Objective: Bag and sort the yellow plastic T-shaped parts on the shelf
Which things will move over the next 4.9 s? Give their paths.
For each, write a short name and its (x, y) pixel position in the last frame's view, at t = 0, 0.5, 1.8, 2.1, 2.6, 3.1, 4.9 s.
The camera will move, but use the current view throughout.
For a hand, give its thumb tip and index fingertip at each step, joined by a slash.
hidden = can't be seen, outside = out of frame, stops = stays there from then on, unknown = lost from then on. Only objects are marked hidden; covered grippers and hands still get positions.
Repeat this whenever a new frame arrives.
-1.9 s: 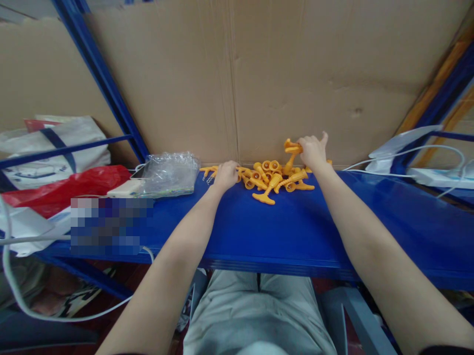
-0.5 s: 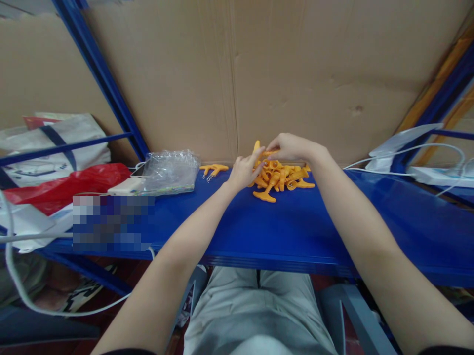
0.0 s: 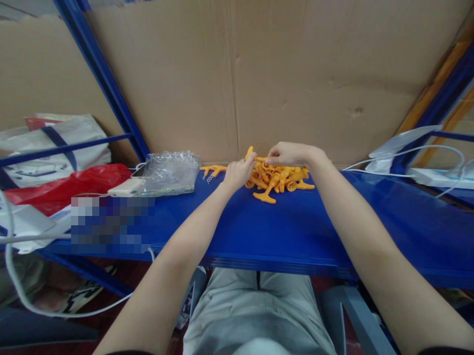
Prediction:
yellow T-handle corkscrew: (250, 155) (251, 154) (248, 157) (245, 156) (246, 157) (230, 163) hidden
yellow plastic corkscrew sleeve: (262, 160) (265, 156) (261, 152) (259, 157) (259, 153) (286, 146) (310, 169)
left hand: (254, 162)/(252, 155) (255, 161)/(255, 155) (250, 156)/(253, 154) (248, 161)/(246, 154) (248, 159)/(248, 153) (232, 162)/(232, 157) unknown
right hand: (262, 163)/(270, 166) (270, 160)/(268, 156) (270, 151)/(259, 145) (263, 161)/(262, 157) (270, 154)/(259, 146) (281, 151)/(284, 146) (307, 173)/(310, 174)

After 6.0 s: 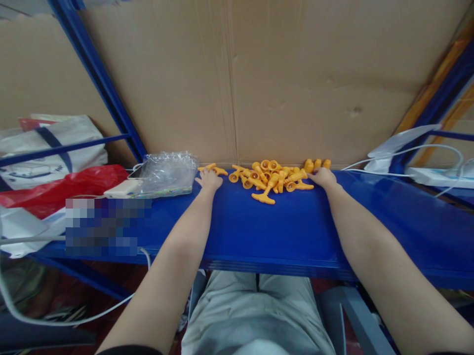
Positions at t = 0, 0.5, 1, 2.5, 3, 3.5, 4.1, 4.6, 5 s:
yellow T-handle corkscrew: hidden hidden hidden (234, 162) (251, 133) (239, 149) (235, 155) stops
yellow plastic corkscrew sleeve: hidden hidden hidden (222, 160) (253, 150) (263, 149) (263, 155) (267, 155) (263, 153)
left hand: (217, 179)/(215, 169) (214, 177)/(212, 172) (211, 177)/(212, 171) (224, 160)/(225, 158) (250, 153)/(250, 149) (252, 161)/(257, 159) (249, 161)/(254, 159) (252, 161)/(256, 158) (251, 158)/(253, 160)
right hand: (304, 173)/(309, 175) (304, 172)/(310, 175) (305, 173)/(310, 175) (295, 165)/(301, 168) (253, 135)/(256, 150) (256, 153)/(258, 154) (255, 161)/(258, 162) (261, 163)/(258, 160) (261, 159)/(256, 154)

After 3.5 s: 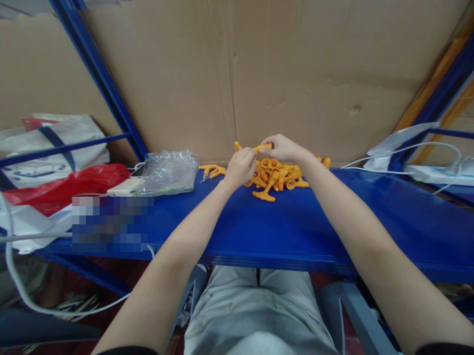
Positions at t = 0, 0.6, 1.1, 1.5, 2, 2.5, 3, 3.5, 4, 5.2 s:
yellow T-handle corkscrew: (240, 148) (236, 153) (238, 152) (237, 153) (240, 156) (241, 158) (236, 158) (213, 161) (214, 159) (210, 166)
yellow plastic corkscrew sleeve: (264, 148) (263, 154) (267, 153) (263, 152) (266, 155) (266, 158) (283, 146) (304, 160) (319, 171) (318, 166)
left hand: (253, 159)/(257, 158) (249, 160)/(254, 157) (252, 159)/(257, 157) (251, 157)/(253, 159) (256, 160)/(256, 163) (257, 162)/(256, 166) (247, 159)/(247, 160) (221, 162)/(227, 160) (218, 166)/(223, 163) (215, 175)/(217, 171)
right hand: (256, 151)/(259, 152) (255, 159)/(258, 161) (261, 161)/(259, 158) (262, 157)/(256, 153) (266, 162)/(260, 157) (264, 164)/(261, 161) (280, 154)/(279, 147) unknown

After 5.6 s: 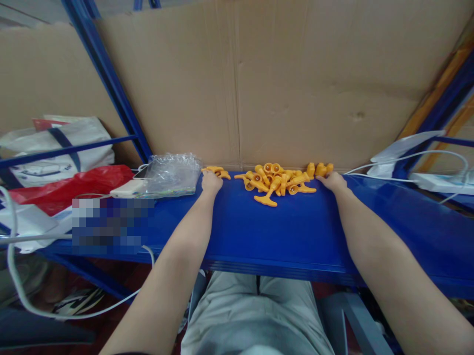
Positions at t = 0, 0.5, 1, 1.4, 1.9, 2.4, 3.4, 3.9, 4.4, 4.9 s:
yellow T-handle corkscrew: hidden hidden hidden hidden hidden (311, 177) (290, 152) (257, 161) (251, 154) (251, 155)
yellow plastic corkscrew sleeve: hidden hidden hidden hidden hidden (310, 159) (277, 157) (271, 166) (278, 166) (278, 167)
left hand: (217, 178)/(213, 172) (220, 179)/(211, 170) (223, 175)/(220, 167) (241, 172)/(248, 169) (248, 174)/(256, 172) (245, 172)/(253, 170) (260, 165)/(267, 162) (251, 164)/(260, 163) (260, 164)/(269, 158) (257, 165)/(268, 161)
right hand: (316, 176)/(321, 179) (319, 177)/(323, 177) (320, 179)/(323, 177) (319, 174)/(318, 177) (299, 180)/(297, 179) (305, 170)/(307, 168) (275, 144)/(277, 151) (266, 167)/(272, 169) (266, 157)/(272, 167) (266, 160)/(272, 169)

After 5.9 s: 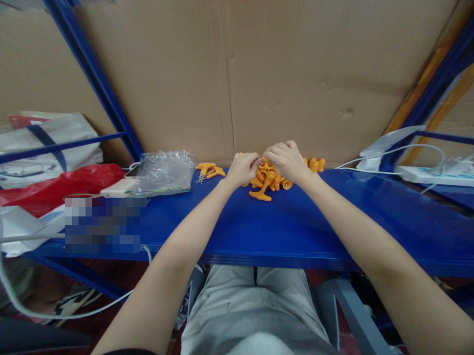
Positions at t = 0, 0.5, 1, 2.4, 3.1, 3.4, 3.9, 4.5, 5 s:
yellow T-handle corkscrew: (243, 157) (245, 161) (228, 156) (215, 167) (215, 166) (216, 167) hidden hidden hidden
yellow plastic corkscrew sleeve: (268, 159) (284, 149) (325, 160) (322, 168) (321, 168) (322, 168) (322, 165) (322, 165) hidden
left hand: (258, 159)/(258, 165) (257, 157)/(251, 165) (228, 161)/(236, 161) (220, 174)/(223, 173) (215, 180)/(221, 176) (216, 180)/(221, 175) (225, 171)/(231, 171) (232, 170)/(238, 172) (274, 188)/(276, 164)
right hand: (269, 158)/(262, 160) (287, 148)/(275, 146) (320, 163)/(323, 161) (317, 176)/(316, 172) (318, 177)/(316, 172) (318, 176)/(316, 172) (317, 176)/(317, 174) (283, 160)/(283, 173) (292, 151)/(294, 158)

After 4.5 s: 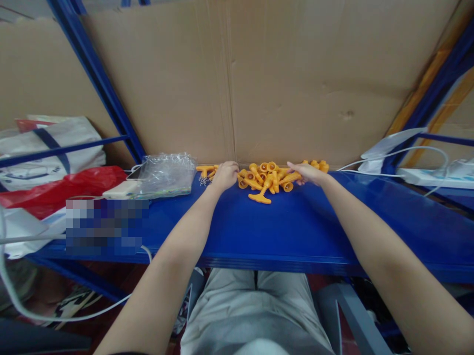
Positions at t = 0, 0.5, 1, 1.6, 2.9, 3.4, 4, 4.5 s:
yellow T-handle corkscrew: hidden hidden (282, 174) (263, 172) (233, 163) (222, 168) (218, 163) (217, 167)
yellow plastic corkscrew sleeve: hidden (294, 166) (292, 166) (274, 162) (304, 164) (304, 172) stops
left hand: (233, 172)/(239, 174) (275, 191)/(277, 167) (269, 186)/(271, 172) (260, 169)/(266, 165) (233, 166)/(238, 166) (220, 172)/(229, 170) (218, 170)/(225, 170) (224, 178)/(227, 173)
right hand: (284, 162)/(284, 176) (293, 153)/(295, 160) (289, 154)/(291, 160) (272, 143)/(279, 154) (298, 165)/(301, 164) (301, 178)/(304, 178) (300, 175)/(306, 180) (302, 177)/(307, 175)

